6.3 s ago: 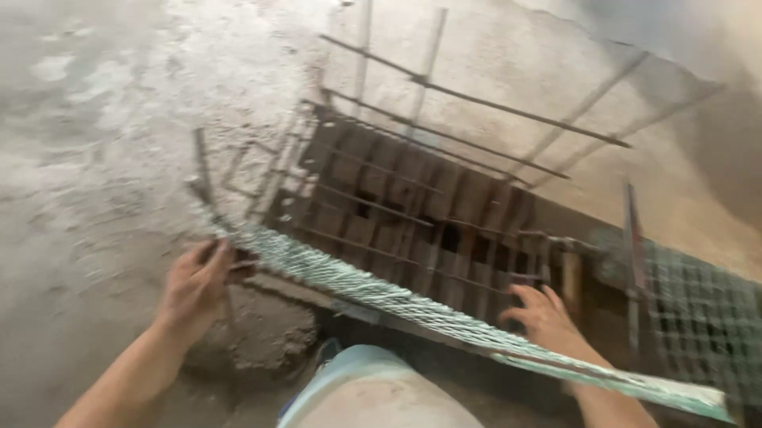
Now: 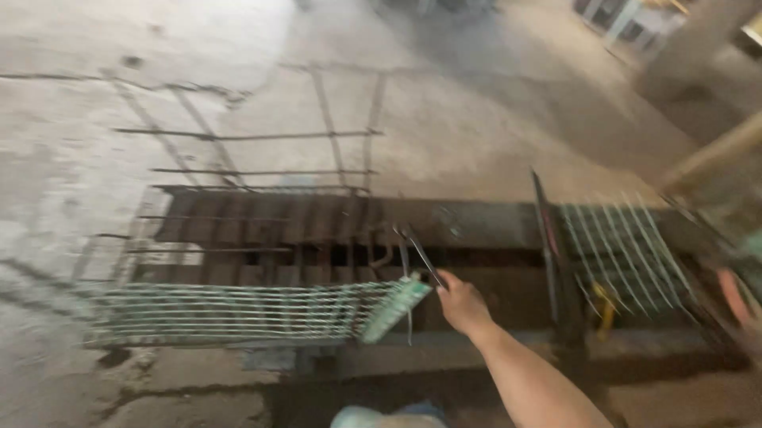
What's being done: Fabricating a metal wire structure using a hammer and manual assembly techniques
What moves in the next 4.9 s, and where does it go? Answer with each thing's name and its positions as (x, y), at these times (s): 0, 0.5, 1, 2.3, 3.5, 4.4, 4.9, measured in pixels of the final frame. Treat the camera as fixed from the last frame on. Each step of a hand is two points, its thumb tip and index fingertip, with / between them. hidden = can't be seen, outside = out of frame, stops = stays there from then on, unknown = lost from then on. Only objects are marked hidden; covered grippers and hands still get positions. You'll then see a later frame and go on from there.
thin metal rod: hidden hidden outside (50, 242) (196, 254) (51, 314) outside
rusty wire rack with green mesh panel: (256, 244) (256, 244) (256, 244) (240, 249) (363, 250) (334, 246) (334, 246)
long metal pincers: (414, 256) (527, 260) (538, 253) hidden hidden hidden hidden
right hand: (443, 292)/(436, 276) (545, 292)/(540, 276) (504, 304)/(493, 296) (371, 224)/(366, 235) (484, 225)/(475, 237) (511, 256)/(515, 257) unknown

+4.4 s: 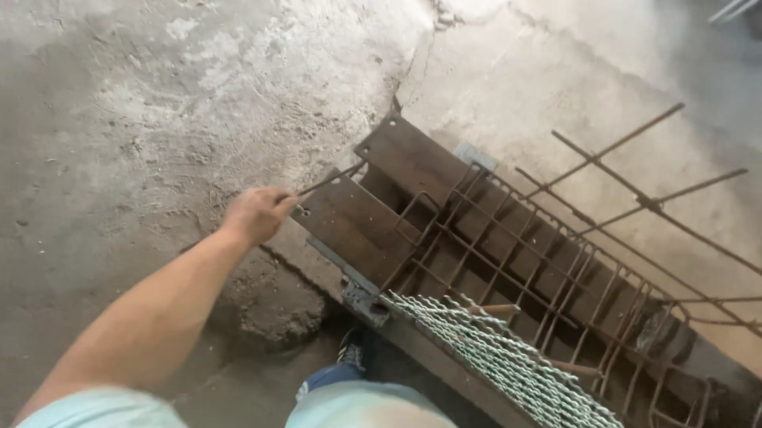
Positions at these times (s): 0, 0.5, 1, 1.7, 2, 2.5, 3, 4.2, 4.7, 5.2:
thin metal rod: (283, 200) (126, 375) (89, 254) (176, 89) (227, 71) (285, 61) (316, 110) (296, 127) (317, 151) (339, 146)
left hand: (297, 205)/(295, 205) (169, 349)/(158, 347) (149, 247)/(139, 255) (200, 98)/(194, 116) (251, 81)/(246, 97) (308, 75)/(296, 87) (302, 106)/(301, 120) (314, 105)/(317, 136) (303, 148)/(307, 165) (314, 150)/(335, 155)

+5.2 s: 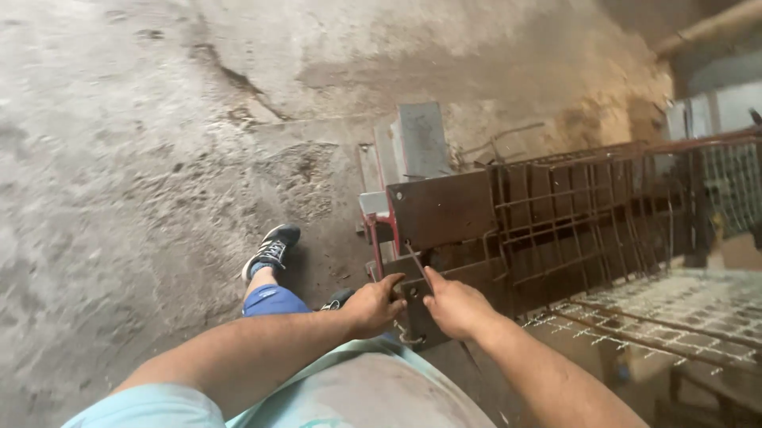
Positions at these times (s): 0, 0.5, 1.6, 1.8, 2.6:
left hand: (404, 302)/(402, 277) (353, 256)/(363, 234) (428, 263)/(451, 250) (421, 271)/(434, 254) (457, 259)/(456, 251)
right hand: (428, 299)/(431, 273) (384, 259)/(397, 204) (387, 235)/(379, 182) (386, 223)/(382, 185) (384, 210)/(389, 190)

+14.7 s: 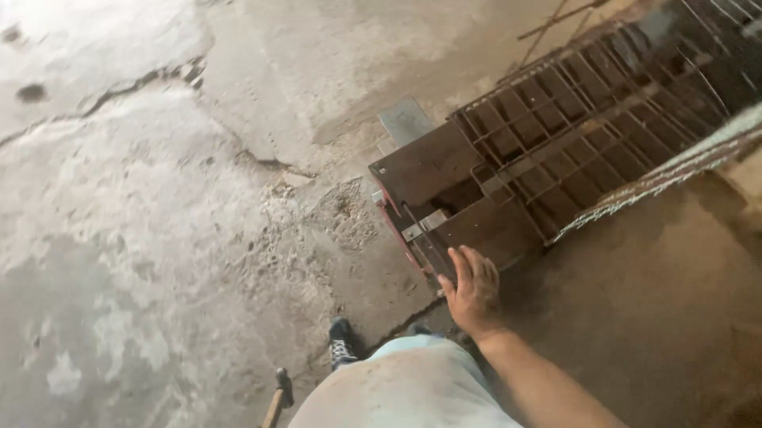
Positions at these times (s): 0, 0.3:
right hand: (442, 278)/(452, 252) (433, 262)/(454, 238)

